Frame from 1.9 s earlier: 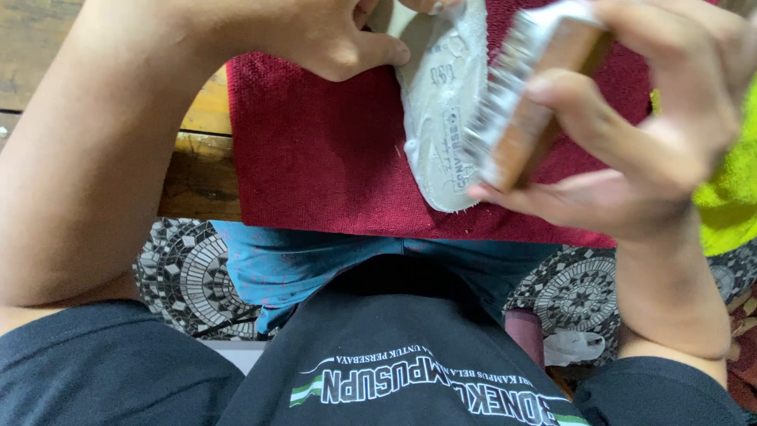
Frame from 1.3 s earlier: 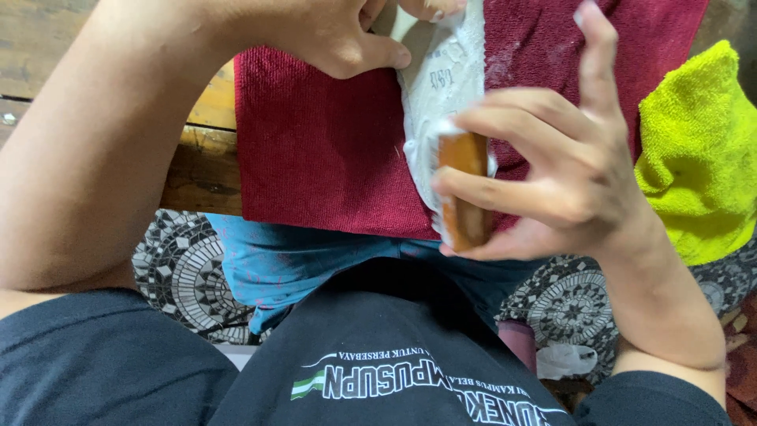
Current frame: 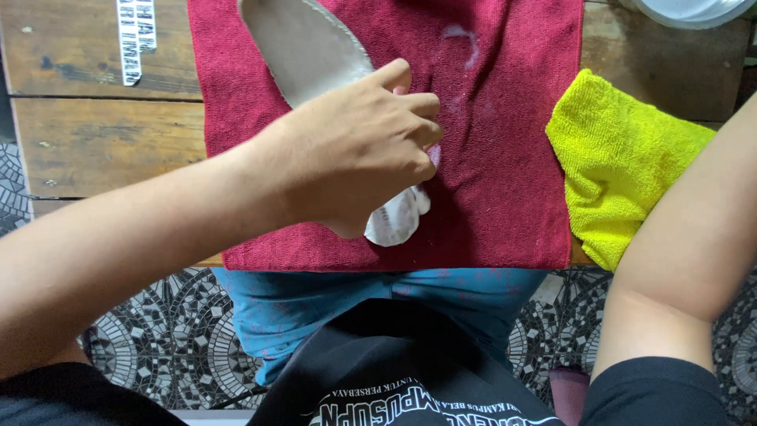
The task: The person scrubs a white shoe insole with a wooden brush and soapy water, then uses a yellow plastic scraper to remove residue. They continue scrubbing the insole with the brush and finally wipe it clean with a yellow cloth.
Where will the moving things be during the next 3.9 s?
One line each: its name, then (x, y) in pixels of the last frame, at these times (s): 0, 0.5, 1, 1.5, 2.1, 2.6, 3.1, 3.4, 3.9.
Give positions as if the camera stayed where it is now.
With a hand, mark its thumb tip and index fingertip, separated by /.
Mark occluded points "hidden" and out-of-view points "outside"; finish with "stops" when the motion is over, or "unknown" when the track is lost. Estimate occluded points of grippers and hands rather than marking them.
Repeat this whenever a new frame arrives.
white shoe insole: (337, 101) (426, 171) (332, 81) (327, 64) (231, 55) (277, 75) (339, 111) (342, 117) (346, 123)
left hand: (368, 194)/(384, 178) (408, 134)/(395, 139) (296, 5)/outside outside outside outside (298, 40)/(302, 22) (314, 53)/(301, 38) (303, 35)/(294, 60)

